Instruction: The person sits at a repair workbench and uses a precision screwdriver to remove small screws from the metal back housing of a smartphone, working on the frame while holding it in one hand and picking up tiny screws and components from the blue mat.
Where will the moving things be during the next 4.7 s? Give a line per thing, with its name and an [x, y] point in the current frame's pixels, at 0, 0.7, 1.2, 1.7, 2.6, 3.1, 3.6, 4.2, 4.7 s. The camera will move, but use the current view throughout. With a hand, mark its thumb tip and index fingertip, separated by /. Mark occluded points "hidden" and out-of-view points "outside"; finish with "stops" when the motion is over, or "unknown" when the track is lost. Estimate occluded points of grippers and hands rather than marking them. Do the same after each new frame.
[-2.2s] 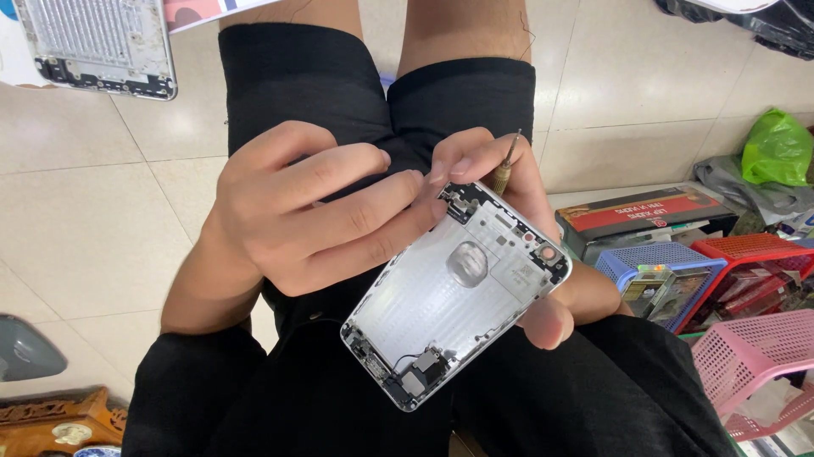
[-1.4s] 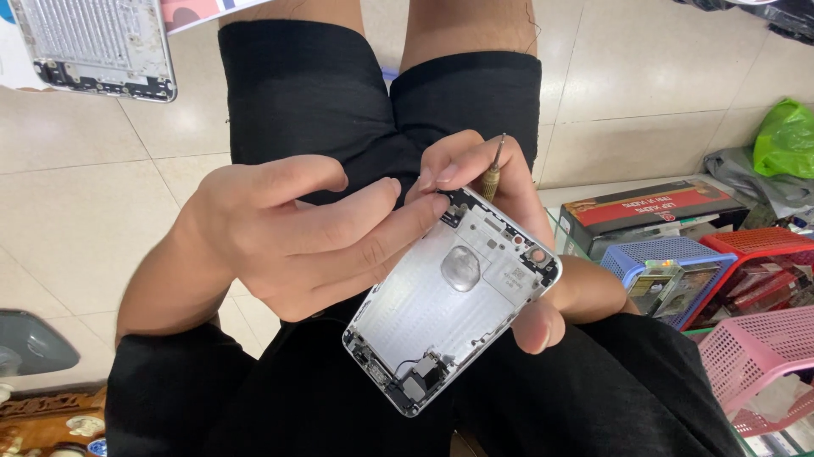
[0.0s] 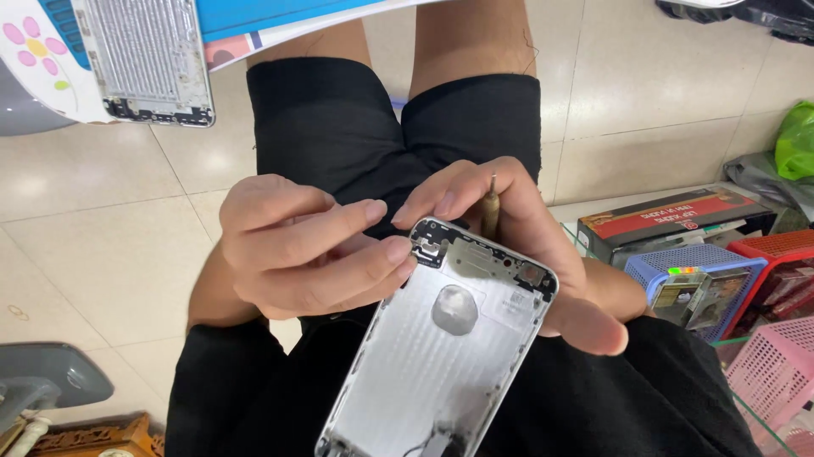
silver phone back housing with speaker and cable: [436, 349] [413, 225] [428, 167] [430, 145] [431, 128] [431, 131] [428, 177] [422, 189] [419, 175]
brass precision screwdriver with black band: [490, 216] [568, 70] outside outside outside outside outside outside outside
left hand: [384, 236]/[413, 257] [370, 130]/[386, 139] [387, 120]/[372, 90] [372, 115]/[375, 116] [372, 91]/[389, 98] [387, 84]/[372, 64] [360, 76]/[394, 92] [374, 76]/[391, 81] [364, 65]/[388, 78]
right hand: [626, 351]/[449, 210] [580, 56]/[580, 29] outside outside outside outside outside outside outside

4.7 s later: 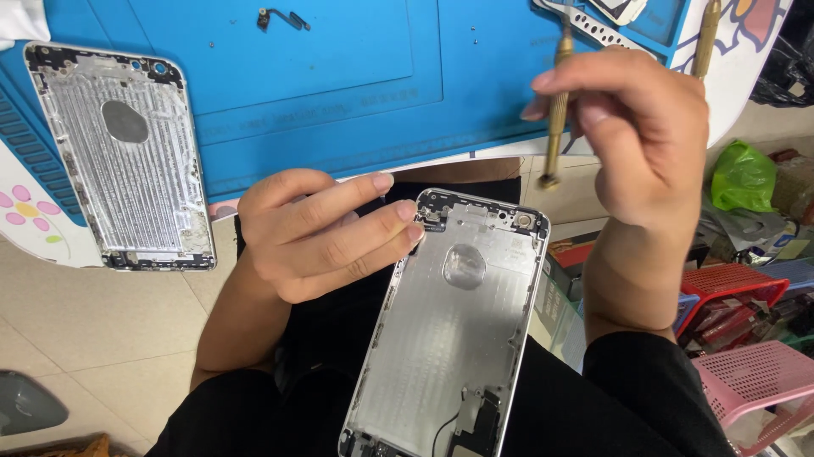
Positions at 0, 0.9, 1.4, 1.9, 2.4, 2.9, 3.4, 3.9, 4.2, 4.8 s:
silver phone back housing with speaker and cable: [448, 333] [470, 300] [472, 296] [470, 295] [469, 293] [473, 305] [468, 324] [468, 312] [473, 308] [478, 302]
brass precision screwdriver with black band: [558, 102] [637, 44] [615, 56] [616, 52] [604, 49] [568, 103] [534, 140] [584, 114] [565, 100] [563, 104]
tiny screw: [476, 42] [476, 42] [476, 42] [476, 42] [480, 53] [474, 63] [463, 70] [453, 77] [453, 77] [461, 79]
left hand: [392, 203]/[419, 227] [405, 206]/[427, 223] [400, 216]/[427, 226] [394, 213]/[427, 228] [396, 209]/[429, 228] [410, 212]/[434, 231] [401, 208]/[433, 231] [407, 204]/[434, 224] [411, 210]/[438, 229] [418, 210]/[441, 230]
right hand: [570, 102]/[548, 83] [555, 41]/[568, 30] [545, 32]/[555, 24] [544, 30]/[556, 32] [530, 37]/[547, 28] [500, 97]/[517, 60] [495, 123]/[469, 69] [521, 97]/[531, 82] [502, 85]/[507, 83] [497, 83]/[506, 81]

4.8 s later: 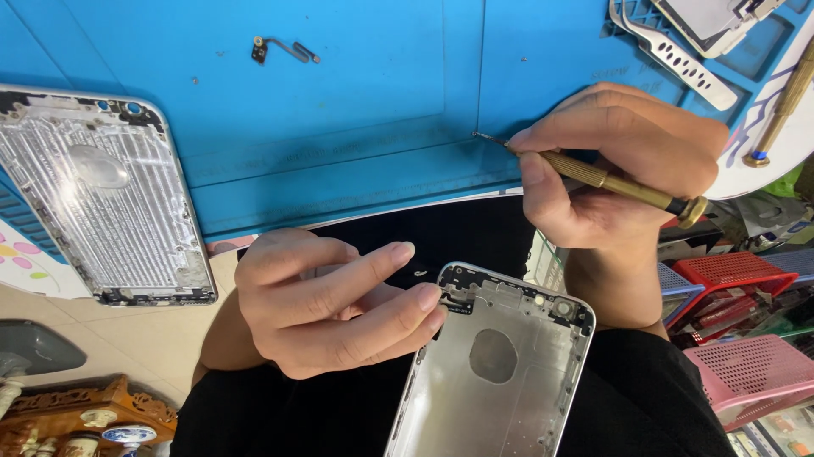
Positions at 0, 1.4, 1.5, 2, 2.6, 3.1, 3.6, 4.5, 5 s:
silver phone back housing with speaker and cable: [482, 406] [484, 407] [484, 408] [487, 392] [492, 338] [498, 313] [496, 271] [483, 267] [498, 259]
brass precision screwdriver with black band: [594, 175] [589, 183] [588, 184] [631, 171] [596, 218] [602, 204] [602, 201] [570, 226] [642, 252]
tiny screw: [476, 133] [475, 132] [474, 133] [486, 164] hidden hidden [458, 228] [433, 197] hidden
left hand: [421, 284]/[445, 316] [423, 286]/[449, 315] [420, 287]/[450, 316] [423, 273]/[446, 298] [421, 252]/[437, 269] [428, 231]/[444, 240] [425, 223]/[441, 224] [402, 207]/[420, 216] [410, 226]/[432, 214]
right hand: [518, 141]/[528, 137] [511, 144]/[525, 140] [511, 148]/[526, 143] [566, 155]/[562, 139] [504, 249]/[498, 238] [514, 242]/[507, 232] [517, 218]/[507, 216] [483, 203]/[493, 192] [615, 293]/[589, 238]

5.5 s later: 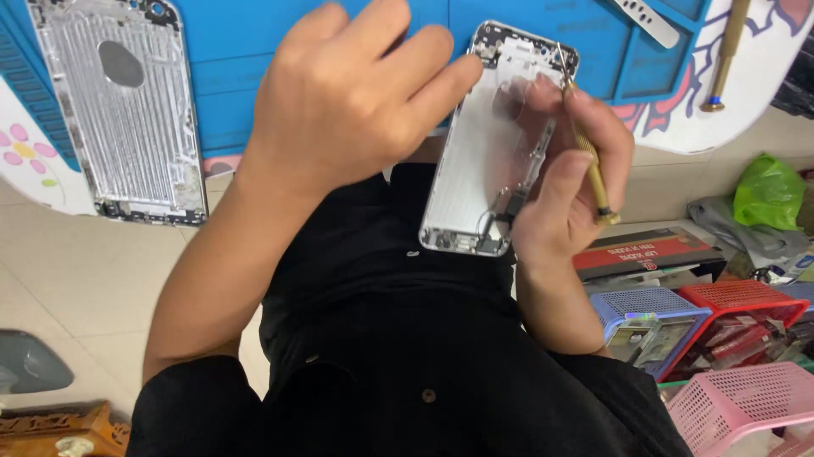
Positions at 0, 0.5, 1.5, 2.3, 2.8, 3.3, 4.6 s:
silver phone back housing with speaker and cable: [496, 140] [483, 135] [462, 93] [452, 77] [413, 124] stops
brass precision screwdriver with black band: [585, 146] [563, 146] [513, 167] [534, 145] [579, 146] [585, 410] outside
tiny screw: hidden hidden hidden hidden hidden [489, 364] outside
left hand: [432, 75]/[450, 57] [448, 34]/[453, 30] unknown
right hand: [579, 160]/[575, 105] [551, 161]/[559, 98] [489, 177]/[518, 128] [516, 173]/[534, 109] [587, 179]/[595, 100] [579, 416]/[574, 373] outside

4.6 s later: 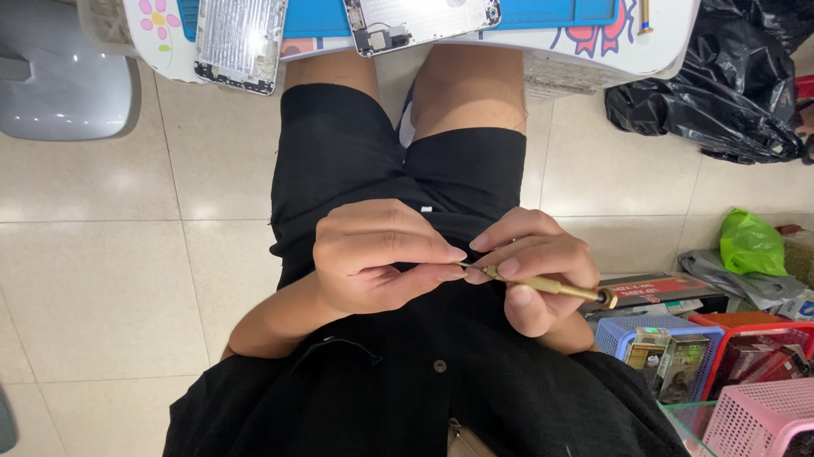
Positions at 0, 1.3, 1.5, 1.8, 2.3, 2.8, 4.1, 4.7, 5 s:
silver phone back housing with speaker and cable: [422, 13] [422, 13] [422, 13] [422, 13] [422, 13] [422, 13] [450, 35] stops
brass precision screwdriver with black band: [541, 283] [543, 206] [542, 202] [541, 199] [547, 183] [532, 107] [511, 68] stops
tiny screw: [460, 264] [456, 200] [455, 199] [454, 199] [460, 181] [499, 74] [477, 24] [475, 17] [475, 16]
left hand: [463, 266]/[452, 251] [464, 205]/[446, 178] [464, 205]/[445, 180] [465, 207]/[445, 180] [447, 175]/[427, 139] outside outside stops
right hand: [506, 285]/[510, 264] [518, 205]/[511, 199] [515, 204]/[509, 195] [519, 202]/[511, 195] [528, 187]/[523, 180] [538, 103]/[537, 99] [511, 76]/[510, 53] stops

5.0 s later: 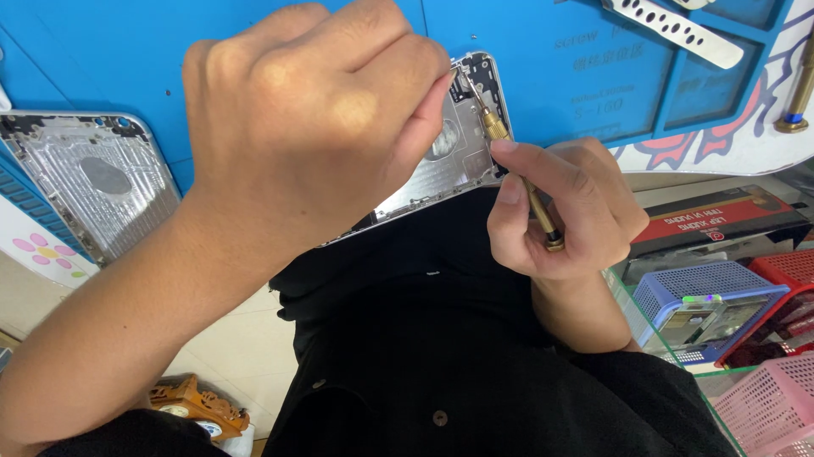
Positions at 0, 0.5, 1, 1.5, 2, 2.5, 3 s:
brass precision screwdriver with black band: [516, 165] [516, 163] [514, 163] [515, 163] [512, 162] [500, 166] [501, 166]
left hand: [402, 89]/[398, 93] [395, 92]/[396, 91] [391, 93]/[396, 88] [390, 94]/[395, 91] [389, 96]/[394, 93] [386, 102]/[389, 98] [383, 106]/[389, 103]
right hand: [514, 166]/[514, 142] [513, 166]/[515, 142] [514, 165]/[515, 140] [515, 166]/[517, 141] [511, 167]/[511, 143] [498, 168]/[506, 159] [498, 170]/[507, 160]

